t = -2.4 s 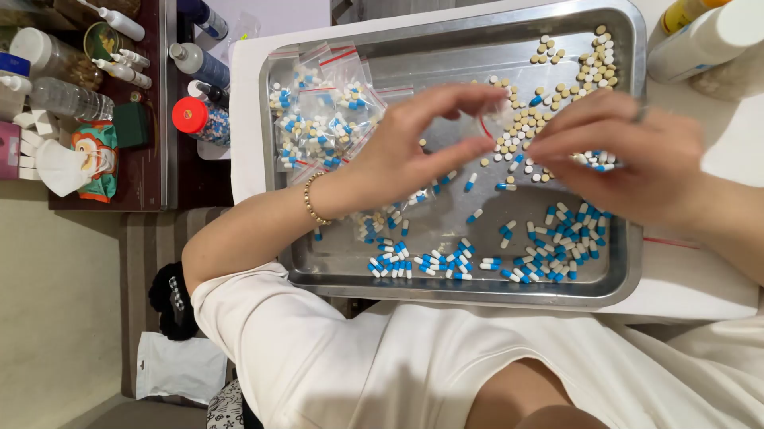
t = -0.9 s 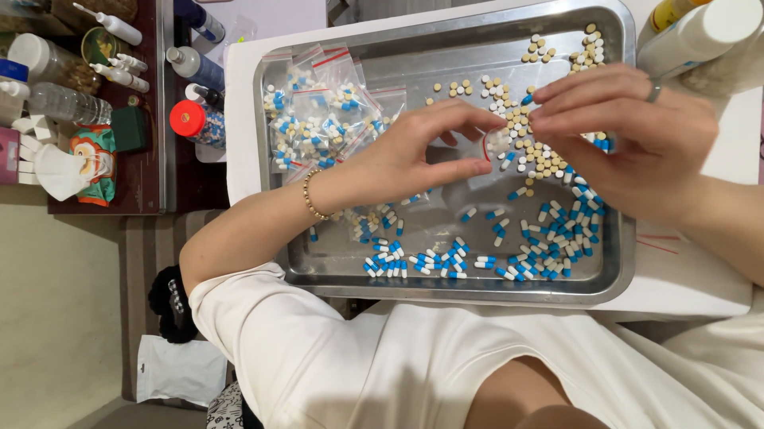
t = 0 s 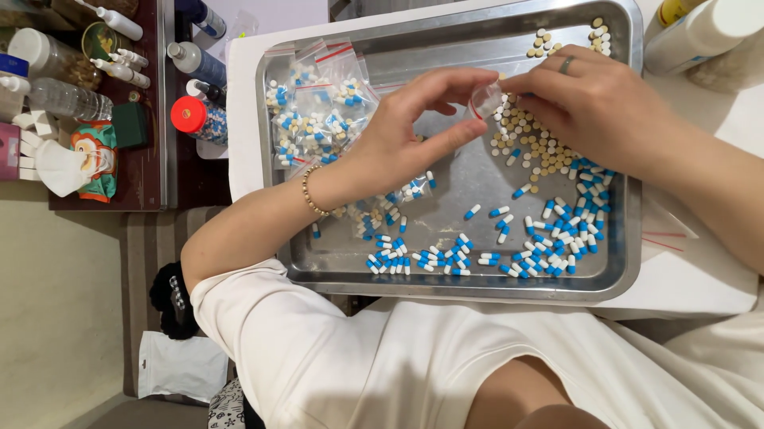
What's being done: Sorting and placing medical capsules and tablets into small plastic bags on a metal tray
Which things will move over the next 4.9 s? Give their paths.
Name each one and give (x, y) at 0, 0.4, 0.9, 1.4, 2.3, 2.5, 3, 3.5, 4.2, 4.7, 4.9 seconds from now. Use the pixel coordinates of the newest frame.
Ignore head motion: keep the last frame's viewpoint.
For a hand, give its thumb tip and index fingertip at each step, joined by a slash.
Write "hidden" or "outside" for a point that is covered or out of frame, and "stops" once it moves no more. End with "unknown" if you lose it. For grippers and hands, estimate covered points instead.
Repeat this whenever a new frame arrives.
small clear zip bag with red seal: (482, 102) (485, 108) (490, 126) (489, 122) (487, 121) (487, 137) (494, 142) (485, 121) (487, 122) (491, 141) (490, 142)
left hand: (481, 126)/(494, 78) (484, 131)/(497, 84) (489, 150)/(504, 107) (489, 150)/(500, 104) (487, 144)/(498, 103) (489, 161)/(498, 118) (493, 166)/(505, 121) (488, 144)/(499, 100) (489, 146)/(500, 104) (488, 164)/(501, 124) (488, 165)/(500, 123)
right hand: (519, 99)/(505, 85) (510, 100)/(487, 68) (523, 97)/(542, 27) (526, 87)/(538, 37) (525, 93)/(508, 31) (519, 111)/(527, 34) (509, 137)/(508, 79) (523, 80)/(493, 45) (528, 90)/(500, 43) (514, 143)/(515, 89) (511, 140)/(512, 89)

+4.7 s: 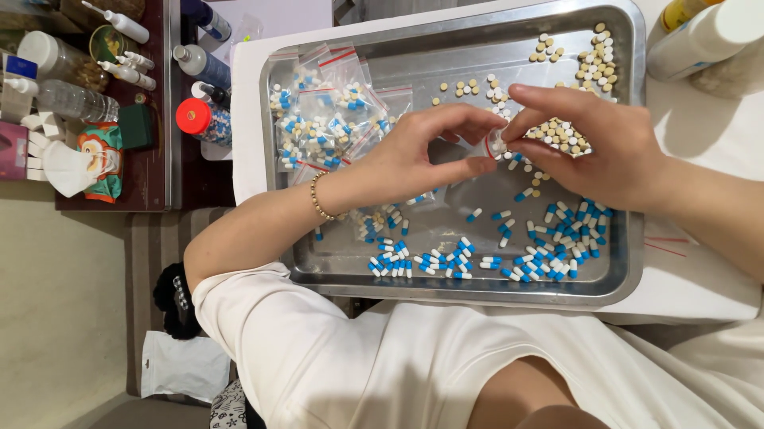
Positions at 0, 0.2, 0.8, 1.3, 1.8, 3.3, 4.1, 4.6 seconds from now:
small clear zip bag with red seal: (493, 144) (492, 144) (481, 106) (480, 109) (484, 116) (482, 109) (486, 142) (485, 130)
left hand: (490, 167)/(504, 127) (490, 168)/(503, 126) (482, 128)/(488, 82) (481, 129)/(490, 84) (485, 136)/(493, 96) (485, 129)/(488, 85) (491, 161)/(503, 120) (491, 153)/(500, 107)
right hand: (517, 146)/(517, 93) (514, 143)/(514, 92) (517, 92)/(505, 30) (539, 74)/(511, 31) (536, 97)/(499, 49) (501, 102)/(476, 67) (515, 140)/(513, 97) (525, 104)/(517, 72)

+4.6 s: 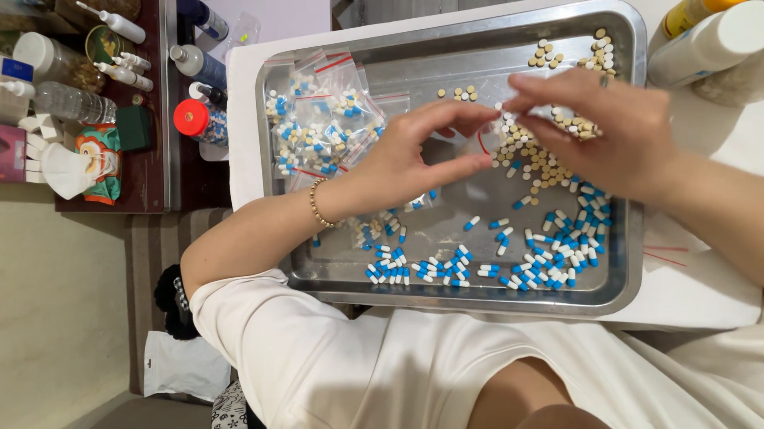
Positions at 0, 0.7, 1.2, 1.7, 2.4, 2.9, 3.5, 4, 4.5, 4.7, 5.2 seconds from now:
small clear zip bag with red seal: (482, 141) (477, 125) (478, 131) (482, 139) (482, 143) (482, 142) (487, 150) (482, 131) (465, 110) (462, 105) (458, 99)
left hand: (488, 164)/(497, 118) (481, 147)/(490, 106) (485, 154)/(492, 110) (490, 161)/(499, 119) (488, 164)/(497, 121) (489, 164)/(499, 122) (491, 173)/(501, 127) (486, 152)/(498, 105) (474, 128)/(478, 78) (465, 114)/(478, 72) (452, 105)/(470, 58)
right hand: (523, 114)/(514, 83) (518, 100)/(490, 71) (522, 97)/(521, 35) (528, 128)/(554, 43) (529, 80)/(514, 17) (526, 90)/(501, 37) (510, 157)/(514, 116) (534, 119)/(552, 65) (516, 107)/(497, 60) (503, 122)/(482, 71) (517, 112)/(485, 77)

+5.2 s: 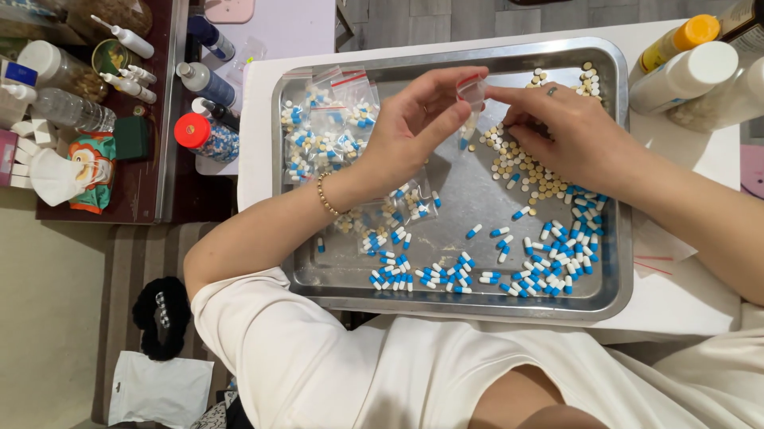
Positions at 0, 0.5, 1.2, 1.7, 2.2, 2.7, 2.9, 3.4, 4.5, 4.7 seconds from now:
small clear zip bag with red seal: (469, 107) (477, 116) (487, 163) (480, 169) (522, 95) (514, 109) (507, 116) (479, 171) (473, 185) (477, 189)
left hand: (465, 111)/(481, 73) (477, 126)/(489, 88) (495, 182)/(503, 142) (489, 167)/(472, 149) (476, 130)/(483, 99) (482, 140)/(484, 137) (482, 142)/(491, 125) (488, 166)/(495, 154) (484, 185)/(489, 176) (484, 188)/(489, 179)
right hand: (515, 128)/(488, 95) (504, 131)/(487, 102) (515, 165)/(507, 137) (497, 198)/(510, 111) (536, 101)/(577, 18) (529, 120)/(559, 39) (525, 125)/(556, 42) (508, 173)/(512, 104) (502, 186)/(504, 175) (505, 189)/(505, 182)

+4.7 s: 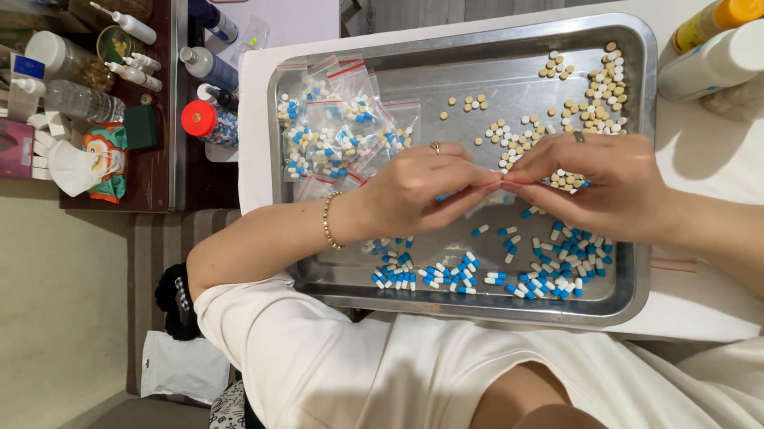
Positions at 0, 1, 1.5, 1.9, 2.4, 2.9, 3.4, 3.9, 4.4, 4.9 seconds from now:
small clear zip bag with red seal: (483, 191) (361, 132) (313, 109) stops
small clear zip bag with red seal: (674, 259) (674, 259) (674, 259) (674, 259) (674, 259) (674, 259) (674, 259) (674, 259) (736, 240) (651, 101)
zip bag filled with pills: hidden (329, 189) (329, 189) (327, 198) (343, 223) (346, 230) (339, 233) stops
zip bag filled with pills: (424, 201) (424, 201) (424, 201) (424, 201) (424, 201) (424, 201) (432, 196) (407, 203) stops

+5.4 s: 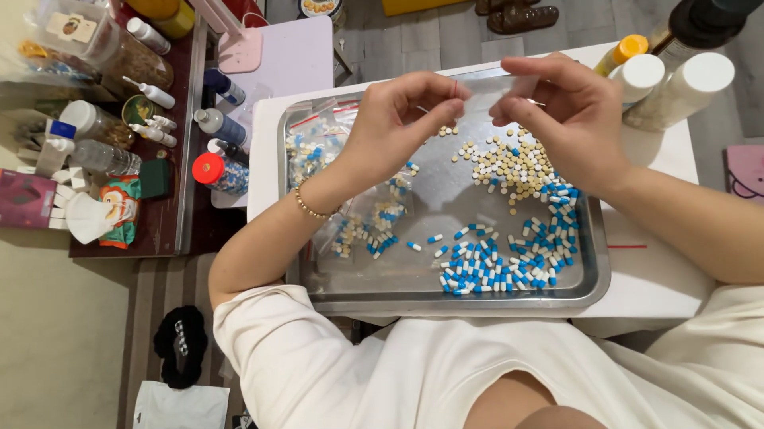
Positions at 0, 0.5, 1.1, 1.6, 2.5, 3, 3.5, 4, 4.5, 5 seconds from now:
small clear zip bag with red seal: (495, 95) (485, 117) (463, 179) (483, 182) (459, 142) (445, 119) (445, 147) (442, 151) (455, 164) (451, 147)
blue and white capsule: (490, 182) (490, 182) (490, 182) (490, 182) (490, 182) (490, 182) (487, 175) (483, 167) (478, 159) hidden
left hand: (462, 108)/(468, 100) (460, 143)/(461, 140) (467, 177)/(461, 178) (488, 187)/(493, 147) (490, 198)/(511, 175) (462, 126)/(450, 94) (461, 155)/(452, 131) (458, 159)/(449, 139) (472, 174)/(475, 149) (465, 159)/(464, 129)
right hand: (506, 102)/(507, 67) (503, 126)/(530, 121) (476, 174)/(472, 172) (497, 162)/(497, 164) (502, 178)/(514, 184) (543, 77)/(530, 85) (505, 192)/(483, 180) (497, 193)/(478, 183) (487, 158)/(473, 141) (515, 148)/(493, 122)

